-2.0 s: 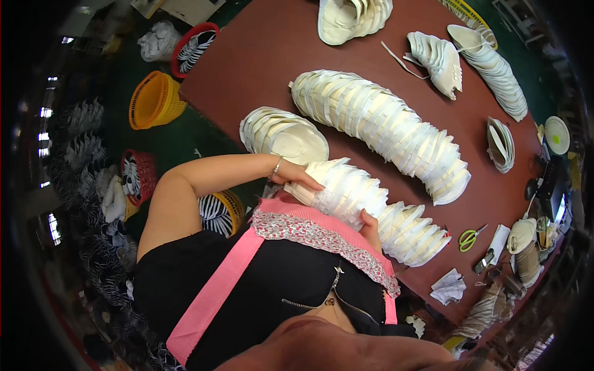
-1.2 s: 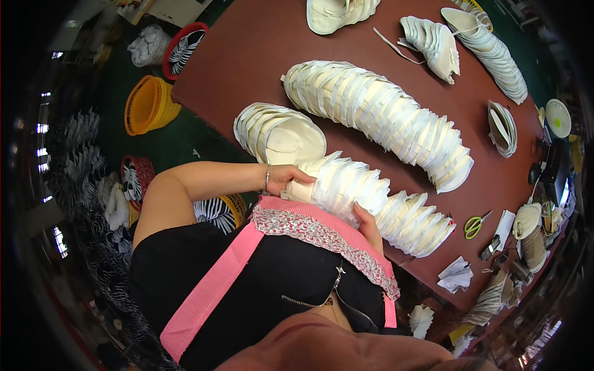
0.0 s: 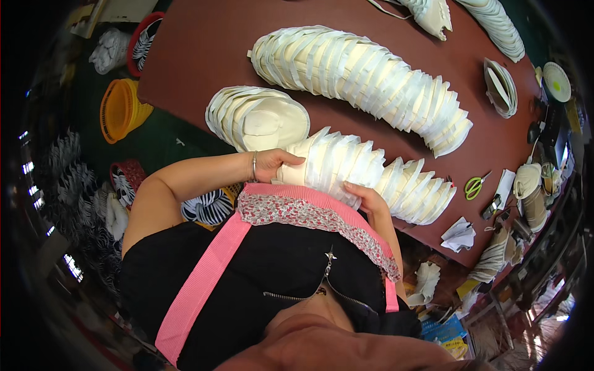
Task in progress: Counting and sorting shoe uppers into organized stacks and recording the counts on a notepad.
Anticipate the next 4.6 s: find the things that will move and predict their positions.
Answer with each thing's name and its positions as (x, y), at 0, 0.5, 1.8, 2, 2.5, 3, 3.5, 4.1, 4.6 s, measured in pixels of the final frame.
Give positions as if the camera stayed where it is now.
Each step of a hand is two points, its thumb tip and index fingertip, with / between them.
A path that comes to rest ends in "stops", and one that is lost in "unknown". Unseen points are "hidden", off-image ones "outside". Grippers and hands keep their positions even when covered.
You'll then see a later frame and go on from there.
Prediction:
medium stack of white shoe uppers: (334, 163) (331, 156) (335, 137) (335, 137) (335, 137) (335, 137) (333, 140) (348, 146) (343, 150)
short stack of cream shoe uppers: (257, 119) (257, 119) (235, 111) (238, 112) (240, 114) (238, 109) (245, 104) (265, 111) (270, 121)
left hand: (304, 160)/(318, 164) (293, 127)/(314, 141) (265, 136)/(274, 129) (235, 100)/(242, 93) (228, 117)/(242, 118) (233, 102)/(250, 116) (236, 94)/(250, 101) (254, 86)/(266, 93) (251, 95)/(263, 98)
right hand: (345, 185)/(337, 174) (348, 172)/(358, 161) (278, 136)/(277, 126) (272, 133)/(271, 125) (256, 127)/(260, 119) (256, 115)/(254, 114) (303, 127)/(310, 99) (303, 132)/(323, 108) (377, 170)/(403, 181)

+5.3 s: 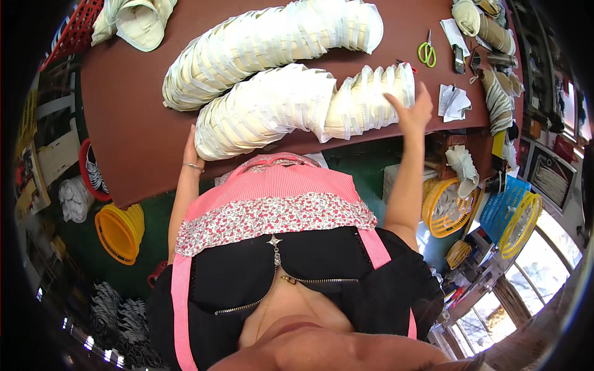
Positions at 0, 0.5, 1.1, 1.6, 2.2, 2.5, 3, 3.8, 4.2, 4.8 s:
medium stack of white shoe uppers: (286, 100) (285, 94) (291, 93) (287, 93) (287, 93) (287, 93) (286, 89) (273, 96) (277, 105) (277, 105)
short stack of white shoe uppers: (370, 100) (381, 102) (377, 103) (369, 107) (373, 119) (368, 117) (377, 118) (357, 96) (358, 94) (353, 105)
thin beige fabric strip: hidden hidden hidden (171, 139) (153, 130) (159, 125) (177, 110) (177, 110) (176, 110) (181, 114)
left hand: (192, 125)/(208, 121) (196, 131)/(205, 124) (197, 127)/(197, 124) (143, 144)/(138, 146) (119, 131)/(119, 128) (146, 117)/(145, 112) (327, 121)/(334, 90) (304, 104)/(316, 75) (178, 113)/(168, 115) (183, 109)/(175, 110)
right hand: (386, 94)/(417, 84) (344, 124)/(372, 100) (354, 94)/(371, 89) (346, 107)/(366, 97) (359, 117)/(379, 110) (364, 109)/(375, 102) (359, 113)/(379, 110) (356, 81)/(359, 80) (385, 76)/(393, 77) (264, 63)/(242, 26)

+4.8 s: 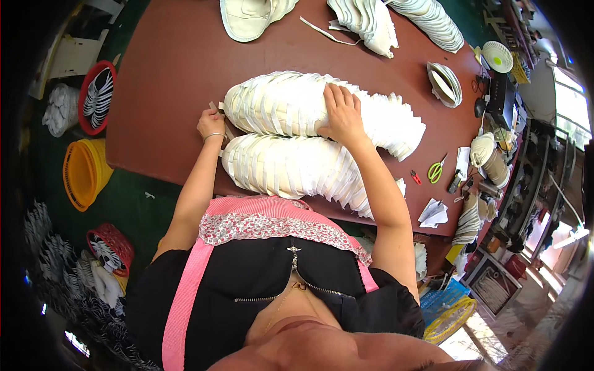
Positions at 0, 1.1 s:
left hand: (220, 114)/(212, 110) (230, 117)/(234, 112)
right hand: (323, 129)/(328, 88) (321, 115)/(311, 102)

